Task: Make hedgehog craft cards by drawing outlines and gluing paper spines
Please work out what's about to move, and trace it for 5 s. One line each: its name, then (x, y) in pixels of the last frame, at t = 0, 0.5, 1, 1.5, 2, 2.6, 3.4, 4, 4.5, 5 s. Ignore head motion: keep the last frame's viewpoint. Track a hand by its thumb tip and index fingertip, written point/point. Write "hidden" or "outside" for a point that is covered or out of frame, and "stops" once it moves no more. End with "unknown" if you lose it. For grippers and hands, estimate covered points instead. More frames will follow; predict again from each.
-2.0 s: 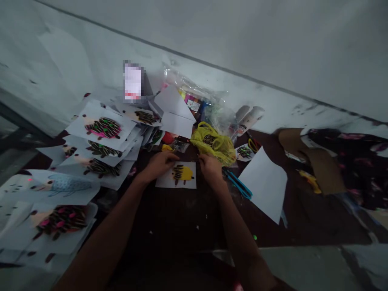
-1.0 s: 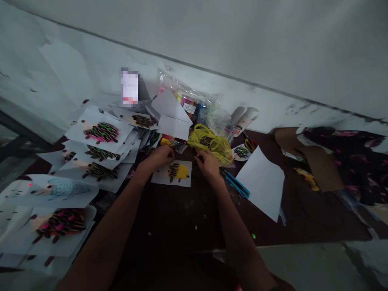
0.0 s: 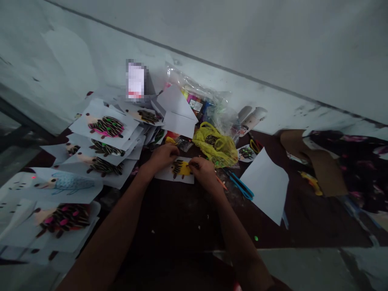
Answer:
small dark striped spine: hidden hidden hidden hidden hidden hidden (199, 157) (185, 161) stops
right hand: (191, 165)/(187, 166) (186, 163)/(182, 163) (183, 163)/(180, 164) (182, 163)/(180, 166) (184, 164)/(181, 166) (195, 159)/(192, 160) (202, 156)/(200, 156) (190, 161)/(185, 161) stops

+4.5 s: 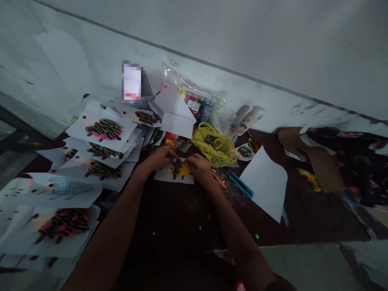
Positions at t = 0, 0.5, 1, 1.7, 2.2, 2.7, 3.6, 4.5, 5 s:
small dark striped spine: hidden hidden hidden (198, 157) (187, 162) (183, 162) (182, 163) hidden hidden
right hand: (188, 161)/(183, 162) (187, 162)/(182, 162) (201, 159)/(197, 158) (199, 159)/(197, 159) (190, 162)/(186, 163) (187, 163)/(183, 163) (187, 163)/(184, 164) (200, 163)/(197, 163) (200, 160)/(198, 156)

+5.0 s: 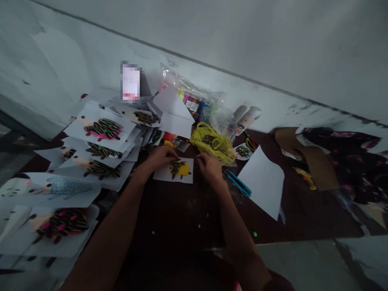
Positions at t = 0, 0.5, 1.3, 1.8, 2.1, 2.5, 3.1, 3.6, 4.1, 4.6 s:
small dark striped spine: (197, 157) (177, 156) (178, 160) (177, 160) (177, 159) (177, 159) (176, 159) hidden hidden hidden
right hand: (199, 159)/(197, 156) (178, 156)/(176, 156) (182, 158)/(177, 159) (181, 158)/(177, 161) (180, 157)/(176, 161) (179, 157)/(176, 162) (179, 159)/(176, 162) (186, 158)/(180, 159) (199, 162)/(196, 161) (195, 163)/(193, 160)

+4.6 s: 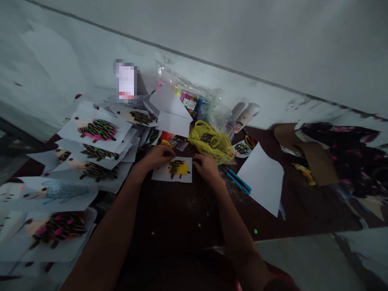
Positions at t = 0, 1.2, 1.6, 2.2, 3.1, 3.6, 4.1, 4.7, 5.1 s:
small dark striped spine: hidden (192, 156) (192, 157) (190, 159) (183, 163) (182, 163) (183, 163) hidden hidden
right hand: (194, 161)/(192, 159) (194, 158)/(190, 156) (193, 160)/(190, 158) (195, 160)/(190, 159) (185, 163)/(182, 164) (184, 164)/(182, 165) (186, 163)/(185, 163) (199, 162)/(198, 162) (200, 159)/(197, 158)

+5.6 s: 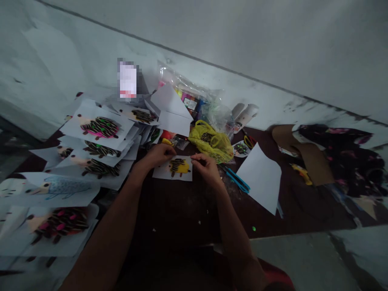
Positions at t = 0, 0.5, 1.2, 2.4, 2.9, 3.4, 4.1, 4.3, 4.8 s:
small dark striped spine: (190, 158) (183, 164) (181, 164) hidden hidden hidden hidden hidden hidden
small dark striped spine: hidden hidden hidden (200, 158) (182, 165) (181, 165) hidden hidden hidden
right hand: (192, 160)/(189, 159) (186, 165)/(182, 164) (184, 164)/(181, 166) (199, 159)/(197, 159) (184, 166)/(180, 166) (182, 166)/(179, 167) (196, 157)/(193, 157) (204, 162)/(201, 162) (200, 160)/(198, 160)

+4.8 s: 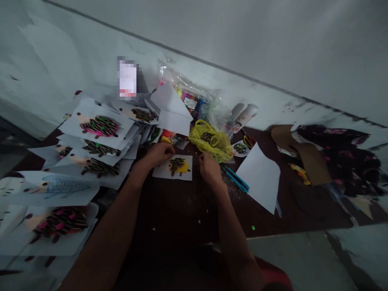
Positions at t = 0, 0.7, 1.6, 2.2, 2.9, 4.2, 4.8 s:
small dark striped spine: (200, 158) (183, 166) (181, 165) hidden hidden hidden hidden
small dark striped spine: hidden hidden hidden hidden hidden (193, 150) (188, 159)
right hand: (200, 159)/(198, 159) (184, 166)/(182, 168) (182, 168)/(180, 169) (194, 155)/(191, 157) (208, 137)/(205, 136) (193, 153)/(191, 152) (194, 159)/(188, 158)

